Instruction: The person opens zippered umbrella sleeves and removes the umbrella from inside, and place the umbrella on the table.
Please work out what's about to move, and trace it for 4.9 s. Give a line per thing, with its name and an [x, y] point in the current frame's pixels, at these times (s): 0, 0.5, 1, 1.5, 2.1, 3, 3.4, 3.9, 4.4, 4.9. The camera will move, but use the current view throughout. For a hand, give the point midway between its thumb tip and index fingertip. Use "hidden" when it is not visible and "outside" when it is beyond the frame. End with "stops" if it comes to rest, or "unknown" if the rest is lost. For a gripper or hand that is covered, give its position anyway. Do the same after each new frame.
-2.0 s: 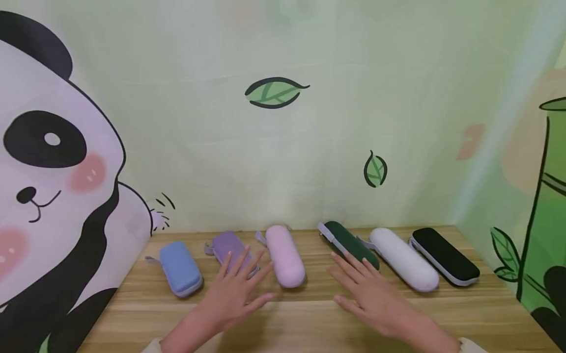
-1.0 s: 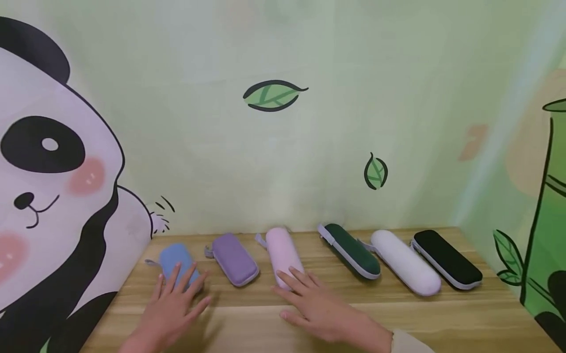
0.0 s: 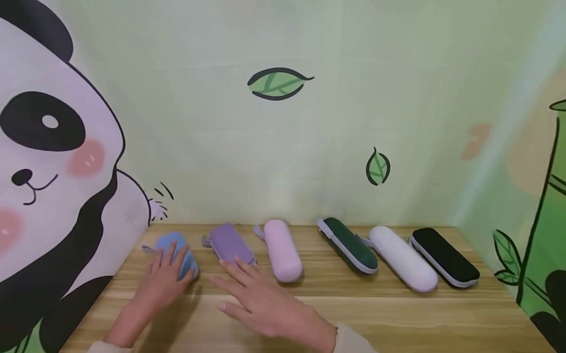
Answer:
blue zippered umbrella case: [177, 256] [178, 258] [178, 259] [186, 256] [188, 257] [198, 283] [200, 284] stops
left hand: [197, 252] [192, 248] [191, 243] [191, 258] [193, 255] [202, 283] [202, 286] stops
right hand: [217, 281] [203, 263] [209, 248] [219, 251] [214, 253] [222, 252] [220, 251] [213, 253] stops

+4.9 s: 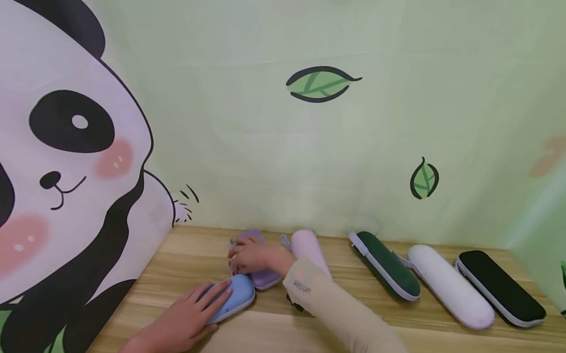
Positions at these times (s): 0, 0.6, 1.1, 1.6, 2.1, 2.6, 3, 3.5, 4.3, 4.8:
blue zippered umbrella case: [227, 299] [228, 299] [228, 299] [225, 299] [220, 295] [221, 295] [219, 295] [215, 292] [208, 290] [214, 306]
left hand: [228, 298] [229, 297] [230, 298] [227, 299] [225, 294] [225, 291] [225, 291] [225, 289] [224, 282] [221, 305]
right hand: [237, 265] [235, 264] [240, 261] [250, 266] [248, 273] [249, 275] [251, 278] [248, 281] [237, 286] [236, 281]

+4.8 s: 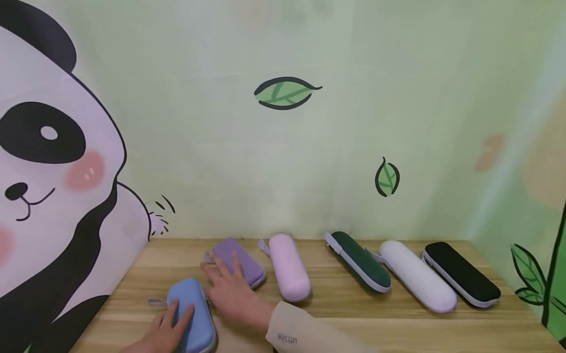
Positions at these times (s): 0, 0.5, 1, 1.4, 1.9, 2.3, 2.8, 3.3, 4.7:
blue zippered umbrella case: [191, 316] [196, 310] [194, 302] [194, 301] [194, 301] [195, 300] [194, 301] [192, 294] [211, 281]
left hand: [199, 314] [210, 305] [212, 295] [212, 295] [210, 295] [213, 296] [212, 294] [210, 289] [215, 272]
right hand: [214, 288] [217, 286] [229, 287] [228, 287] [227, 288] [231, 292] [233, 294] [230, 295] [243, 280]

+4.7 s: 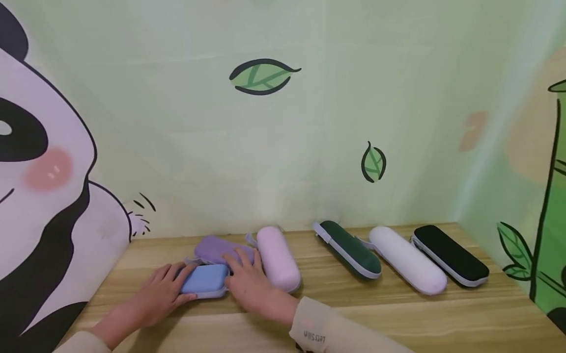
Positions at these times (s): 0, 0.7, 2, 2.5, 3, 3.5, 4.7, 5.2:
blue zippered umbrella case: [196, 280] [198, 284] [191, 299] [194, 298] [193, 297] [193, 298] stops
left hand: [201, 271] [202, 278] [191, 290] [191, 291] [191, 291] [188, 294] [219, 296] [220, 297]
right hand: [231, 277] [233, 278] [214, 302] [195, 307] [192, 310] [215, 279] [231, 284] [222, 282]

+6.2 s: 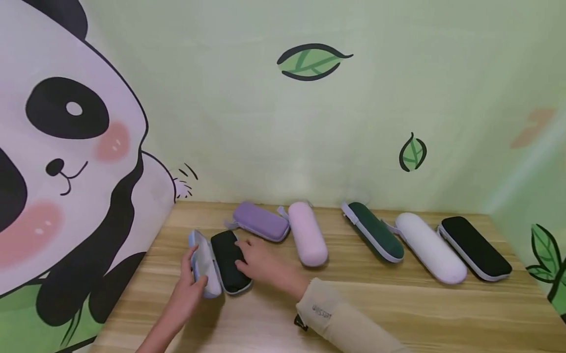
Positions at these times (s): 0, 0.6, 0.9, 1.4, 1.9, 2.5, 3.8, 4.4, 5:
blue zippered umbrella case: [217, 264] [214, 264] [213, 266] [213, 266] [213, 265] [213, 266] [198, 267] [198, 267] [179, 251]
black folded umbrella: [230, 261] [230, 261] [229, 261] [230, 260] [229, 261] [229, 260] [245, 272] [244, 272] [223, 255]
left hand: [208, 253] [216, 273] [218, 278] [214, 272] [214, 273] [214, 273] [240, 255] [257, 267] [232, 254]
right hand: [238, 244] [230, 241] [229, 241] [228, 238] [226, 245] [225, 246] [253, 247] [286, 239] [307, 235]

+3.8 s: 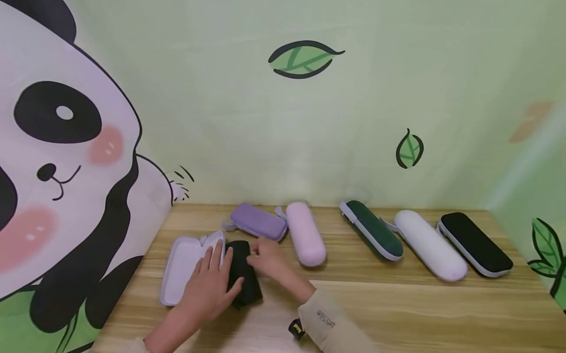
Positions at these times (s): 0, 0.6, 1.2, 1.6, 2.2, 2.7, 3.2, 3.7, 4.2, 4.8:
blue zippered umbrella case: [195, 270] [194, 270] [176, 254] [168, 236] [169, 225] stops
black folded umbrella: [242, 274] [242, 274] [221, 257] [210, 244] [209, 230] stops
left hand: [237, 256] [255, 268] [230, 256] [218, 242] [218, 229] [215, 227] [214, 223] [215, 224] [253, 215] [264, 206]
right hand: [251, 248] [283, 239] [304, 235] [312, 234] [314, 234] [313, 235] [312, 234] [314, 235] stops

